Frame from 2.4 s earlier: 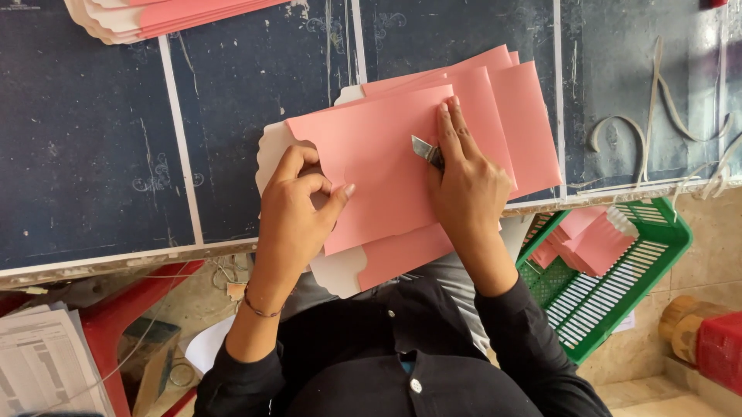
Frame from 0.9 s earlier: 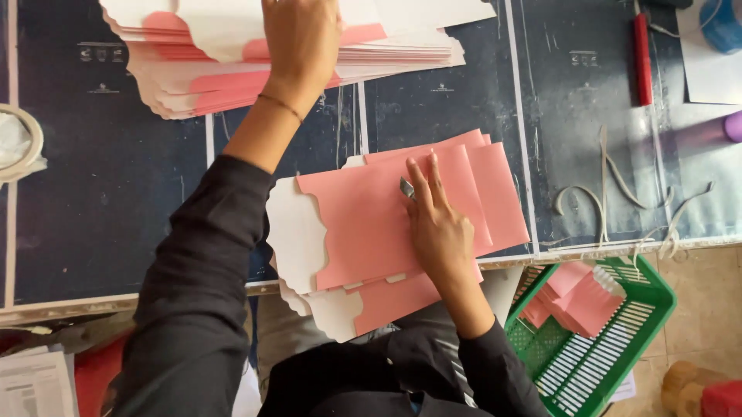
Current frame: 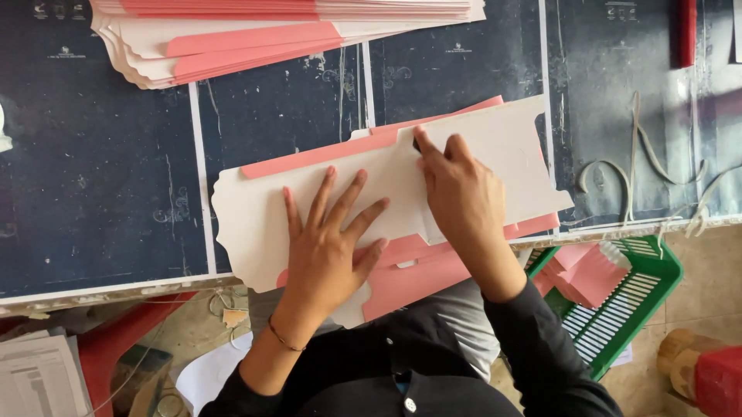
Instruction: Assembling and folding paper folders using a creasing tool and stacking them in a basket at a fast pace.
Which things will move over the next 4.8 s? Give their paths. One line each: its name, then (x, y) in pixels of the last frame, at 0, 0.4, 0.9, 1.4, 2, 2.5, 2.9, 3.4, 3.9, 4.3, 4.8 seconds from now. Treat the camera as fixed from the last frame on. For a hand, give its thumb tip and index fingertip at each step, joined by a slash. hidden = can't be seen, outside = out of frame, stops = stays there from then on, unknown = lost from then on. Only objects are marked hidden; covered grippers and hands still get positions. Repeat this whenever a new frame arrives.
small metal cutter blade: (419, 145) (447, 188) (462, 256) (510, 246) (567, 235) (417, 167) (410, 172) (407, 174) (411, 175) (421, 178) (433, 182)
pink and white paper folder: (388, 191) (399, 191) (389, 194) (393, 190) (430, 187) (358, 202) (353, 200) (363, 204) (360, 209) hidden hidden
pink and white paper folder: hidden hidden hidden hidden hidden hidden hidden hidden outside (406, 191) (383, 186)
bunch of white tape backing strips: hidden (455, 163) (505, 203) hidden hidden (456, 144) (441, 150) (437, 159) (431, 157) (456, 153) (487, 148)
left hand: (384, 237)/(388, 202) (385, 234)/(385, 201) (385, 234)/(386, 203) (361, 251)/(357, 181) (390, 246)/(364, 170) (321, 204)/(317, 197) (339, 217)/(322, 222) (321, 183)/(292, 164) outside (370, 256)/(365, 260) (379, 234)/(378, 201)
right hand: (428, 162)/(421, 133) (463, 202)/(447, 171) (455, 260)/(443, 231) unknown

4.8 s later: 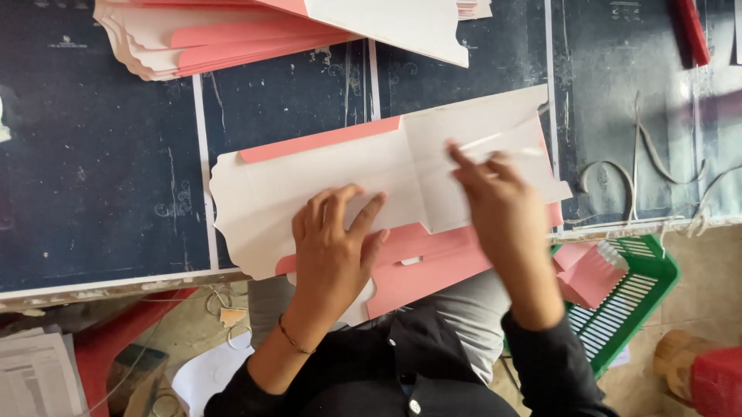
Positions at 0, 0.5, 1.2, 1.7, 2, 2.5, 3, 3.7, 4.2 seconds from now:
small metal cutter blade: (438, 178) (451, 182) (563, 143) (647, 114) (628, 126) (600, 144) (575, 161) (450, 173) (424, 176)
pink and white paper folder: (388, 183) (400, 180) (399, 185) (400, 187) (399, 187) (403, 190) (400, 184) (374, 207) (357, 202)
bunch of white tape backing strips: (493, 145) (472, 113) (573, 171) (622, 130) (555, 125) (660, 122) (620, 142) stops
left hand: (384, 231)/(383, 197) (384, 232)/(382, 199) (357, 238)/(384, 200) (359, 244)/(342, 162) (357, 245)/(340, 163) (357, 244)/(342, 164) (358, 242)/(340, 166) (347, 223)/(348, 176) (346, 221)/(326, 225)
right hand: (459, 172)/(448, 150) (456, 194)/(453, 189) (559, 199)/(541, 181) (640, 124)/(656, 99) (559, 111)/(553, 89) (684, 108)/(674, 94) (561, 154)/(546, 145) (445, 182)/(439, 139) (433, 189)/(430, 138)

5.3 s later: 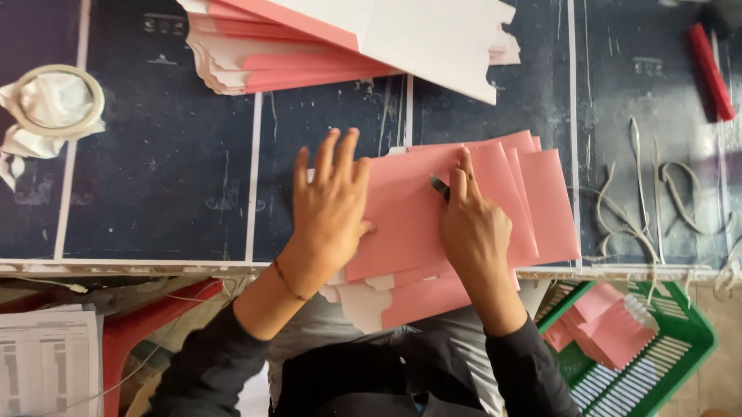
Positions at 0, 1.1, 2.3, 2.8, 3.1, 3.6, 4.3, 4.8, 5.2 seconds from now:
small metal cutter blade: (441, 186) hidden (479, 173) (497, 170) (470, 168) (433, 166) (489, 254) (477, 253) (547, 239)
pink and white paper folder: (394, 214) (431, 228) (431, 228) (431, 228) hidden hidden hidden hidden hidden
pink and white paper folder: hidden (382, 141) (403, 158) (403, 165) (417, 182) (412, 191) (411, 195) stops
pink and white paper folder: (365, 23) (424, 178) outside (306, 29) stops
bunch of white tape backing strips: hidden hidden hidden hidden hidden hidden (512, 213) (516, 213) (562, 202)
left hand: (365, 229)/(363, 168) (367, 187)/(359, 190) outside (402, 230)/(392, 172) (376, 242)/(409, 211) (410, 234)/(413, 195) (410, 230)/(413, 198) (410, 229)/(413, 199) (391, 243)/(417, 203)
right hand: (452, 199)/(454, 180) (444, 201)/(448, 201) (473, 176)/(482, 150) (482, 172)/(487, 142) (610, 174)/(591, 172) (446, 185)/(435, 162) (487, 263)/(474, 235) (478, 259)/(461, 230) outside

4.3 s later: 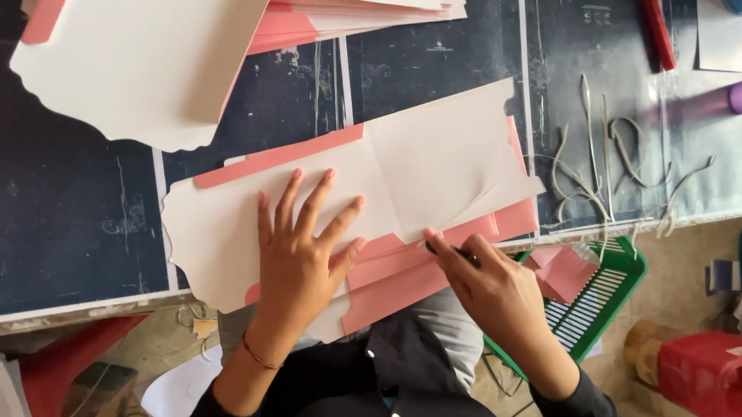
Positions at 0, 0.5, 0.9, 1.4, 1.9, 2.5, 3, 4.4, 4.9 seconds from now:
small metal cutter blade: (450, 249) (438, 249) (507, 225) (591, 195) (468, 172) (411, 158) (404, 160) stops
pink and white paper folder: (359, 195) (363, 196) (363, 198) (370, 191) (364, 212) (348, 214) (340, 210) (342, 206) (346, 207)
bunch of white tape backing strips: (470, 203) (474, 202) (520, 184) (574, 163) (488, 121) (428, 133) (418, 140) (411, 143) (411, 145)
left hand: (362, 235)/(362, 200) (362, 234)/(362, 202) (343, 251)/(366, 205) (336, 261)/(296, 182) (391, 246)/(358, 174) (299, 195)/(317, 199) (333, 223)/(314, 226) stops
right hand: (448, 258)/(432, 231) (438, 254)/(419, 227) (728, 218)/(727, 187) (601, 179)/(584, 152) (460, 172)/(454, 141) (413, 175)/(407, 145) (412, 174)/(405, 147) stops

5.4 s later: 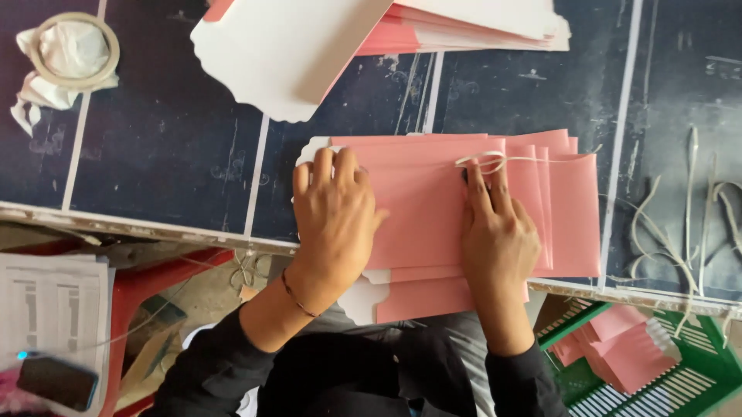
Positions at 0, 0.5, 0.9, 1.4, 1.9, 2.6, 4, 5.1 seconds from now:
small metal cutter blade: (465, 175) (466, 179) (462, 173) (456, 167) (460, 150) (480, 235) (704, 244) (475, 182)
pink and white paper folder: (301, 37) (393, 64) (445, 181) (421, 188) (418, 186) (422, 193) (475, 198) (410, 207)
bunch of white tape backing strips: (483, 162) (481, 165) (644, 168) (512, 159) (472, 119) (495, 206) (709, 222) (500, 175)
left hand: (380, 213)/(357, 195) (375, 131)/(383, 116) (406, 250)/(391, 234) (415, 234)/(408, 208) (413, 235)/(408, 209) (410, 236)/(403, 214) (411, 252)/(404, 173) (389, 220)/(373, 223)
right hand: (472, 193)/(474, 163) (475, 194)/(472, 169) (619, 229)/(619, 227) (465, 184)/(457, 155) (469, 164)/(463, 140) (496, 249)/(477, 222) (733, 241)/(715, 203) (481, 195)/(477, 166)

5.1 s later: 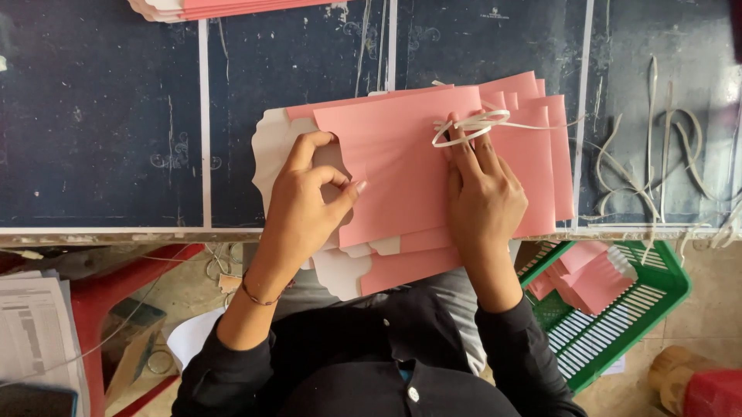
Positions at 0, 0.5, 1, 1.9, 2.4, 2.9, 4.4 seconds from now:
small metal cutter blade: (448, 137) (442, 141) (444, 135) (460, 122) (470, 114) (477, 230) (440, 134)
pink and white paper folder: hidden hidden hidden (396, 163) (400, 160) (400, 169) (369, 176)
bunch of white tape backing strips: (473, 126) (459, 128) (463, 122) (647, 101) (478, 83) (495, 194) (495, 107)
right hand: (455, 149)/(449, 119) (449, 151)/(445, 121) (454, 146)/(450, 129) (593, 129)/(587, 118) (460, 128)/(452, 112) (473, 239)/(464, 221) (444, 153)/(439, 120)

